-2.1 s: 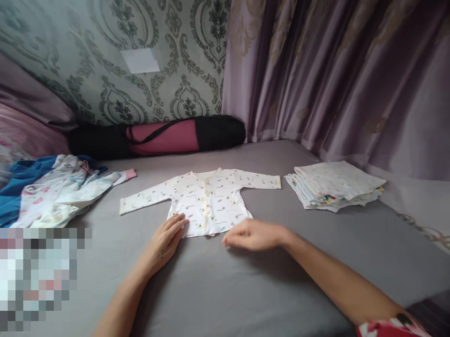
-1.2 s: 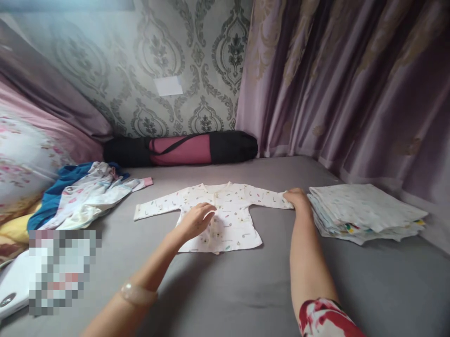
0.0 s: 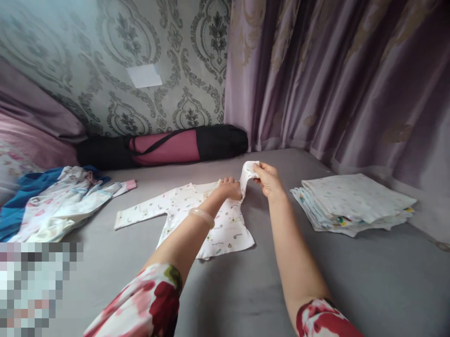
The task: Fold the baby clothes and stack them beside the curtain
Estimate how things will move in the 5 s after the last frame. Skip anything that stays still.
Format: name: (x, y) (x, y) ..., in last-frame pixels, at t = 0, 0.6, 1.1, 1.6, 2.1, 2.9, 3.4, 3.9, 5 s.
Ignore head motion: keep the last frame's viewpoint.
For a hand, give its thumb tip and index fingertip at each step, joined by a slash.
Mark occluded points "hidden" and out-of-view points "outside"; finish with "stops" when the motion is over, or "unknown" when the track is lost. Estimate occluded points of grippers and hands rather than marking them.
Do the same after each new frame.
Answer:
left hand: (241, 197)/(239, 186) (193, 184)/(197, 191) (200, 195)/(202, 188) (199, 195)/(199, 185) (198, 197)/(202, 189) (191, 199)/(189, 195) (167, 198)/(166, 195) (148, 202)/(145, 202) (130, 207)/(129, 210)
right hand: (251, 164)/(250, 165) (212, 178)/(211, 171) (247, 175)/(243, 174) (227, 189)/(229, 181) unknown

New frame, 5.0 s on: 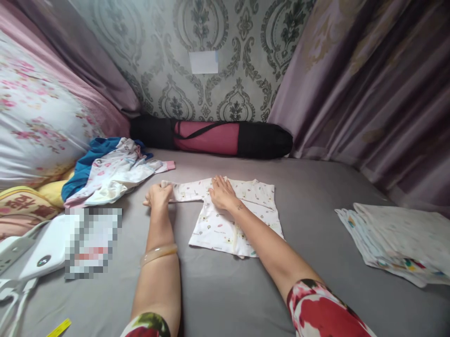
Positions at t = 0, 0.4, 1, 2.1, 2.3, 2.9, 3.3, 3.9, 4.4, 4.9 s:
left hand: (171, 187)/(169, 190) (177, 167)/(173, 175) (211, 163)/(207, 171) (215, 200)/(218, 181) (218, 200)/(219, 181) (220, 199)/(218, 178) (214, 196)/(214, 176) (208, 194)/(205, 176) (205, 193)/(201, 177) (204, 192)/(201, 176)
right hand: (211, 189)/(213, 180) (205, 193)/(211, 181) (225, 183)/(220, 179) (252, 190)/(250, 185) (256, 192)/(255, 183) (233, 196)/(237, 186) (226, 197)/(229, 186) (221, 194)/(224, 185) (210, 189)/(212, 179) (207, 189)/(212, 178)

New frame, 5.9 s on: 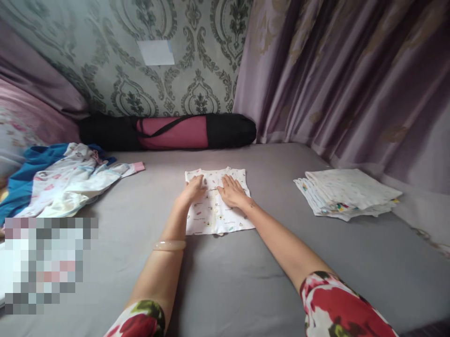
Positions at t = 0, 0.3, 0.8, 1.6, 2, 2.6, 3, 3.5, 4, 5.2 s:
white patterned baby shirt: (217, 201) (219, 201) (218, 201) (218, 202) (218, 200) (217, 200) (217, 201) (218, 202) (216, 197) (218, 182)
left hand: (205, 188)/(206, 178) (211, 187)/(210, 180) (208, 185)/(207, 184) (199, 185)/(201, 179) (209, 187)/(207, 185) (201, 192)/(197, 180) (189, 217)/(180, 207) (179, 235)/(187, 215) (180, 212)/(183, 210) (188, 172)/(188, 179)
right hand: (219, 185)/(223, 177) (228, 177)/(232, 170) (222, 174)/(227, 168) (205, 176)/(201, 169) (246, 205)/(240, 192) (255, 213)/(256, 216) (255, 211)/(256, 212) (264, 224)/(248, 210) (252, 202)/(250, 202) (246, 169)/(241, 177)

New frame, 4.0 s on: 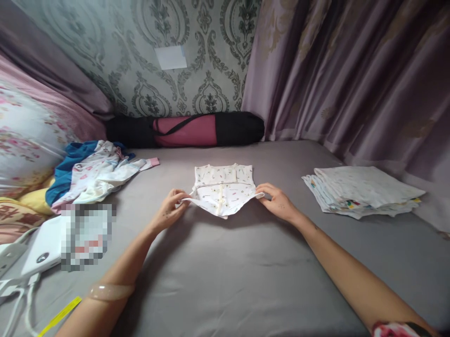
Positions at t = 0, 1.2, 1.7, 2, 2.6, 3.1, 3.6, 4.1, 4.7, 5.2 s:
white patterned baby shirt: (223, 189) (226, 177) stops
left hand: (190, 201)/(193, 200) (198, 167)/(197, 174) (198, 169)/(199, 170) (198, 171)/(196, 175) (224, 169)/(224, 170) (229, 169)/(227, 169) (224, 166)/(221, 164) (227, 179)/(226, 172) (218, 175)/(216, 169) (213, 176)/(207, 170)
right hand: (257, 195)/(255, 195) (253, 165)/(248, 173) (251, 171)/(250, 171) (253, 171)/(253, 173) (252, 173)/(252, 175) (252, 174)/(252, 175) (255, 175)/(254, 173) (253, 175)/(250, 171) (243, 172)/(239, 167) (238, 174)/(241, 168)

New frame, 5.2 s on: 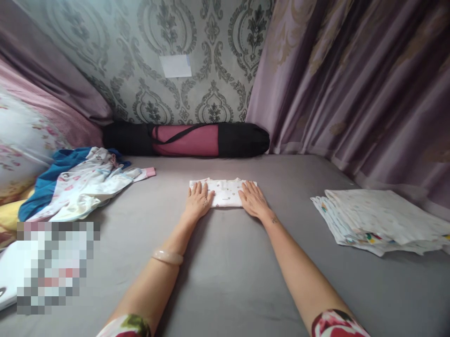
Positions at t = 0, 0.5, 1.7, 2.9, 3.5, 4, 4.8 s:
left hand: (213, 192)/(206, 184) (204, 191)/(202, 184) (209, 195)/(212, 188) (212, 197)/(214, 191) (211, 198)/(213, 192) (209, 198)/(211, 192) (206, 197)/(208, 191)
right hand: (240, 192)/(243, 184) (240, 191)/(243, 182) (213, 194)/(213, 183) (227, 191)/(228, 182) (235, 189)/(237, 180) (244, 190)/(248, 181) (237, 189)/(239, 181)

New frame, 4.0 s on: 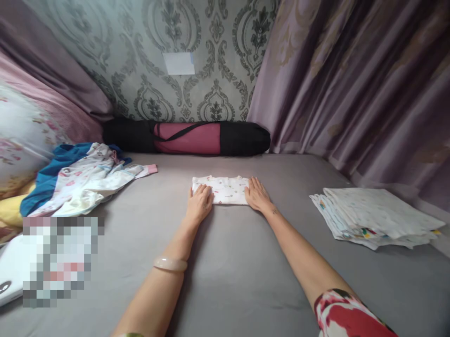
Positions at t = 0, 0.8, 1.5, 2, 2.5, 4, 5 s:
left hand: (211, 195)/(213, 190) (208, 194)/(210, 188) (204, 191)/(206, 186) (190, 188)/(194, 181) (184, 189)/(189, 180) (189, 184)/(194, 176) (212, 181)/(210, 176)
right hand: (245, 188)/(249, 179) (238, 187)/(240, 179) (219, 188)/(219, 180) (210, 189)/(211, 180) (202, 189)/(205, 180) (202, 191)/(203, 181) (245, 182)/(244, 177)

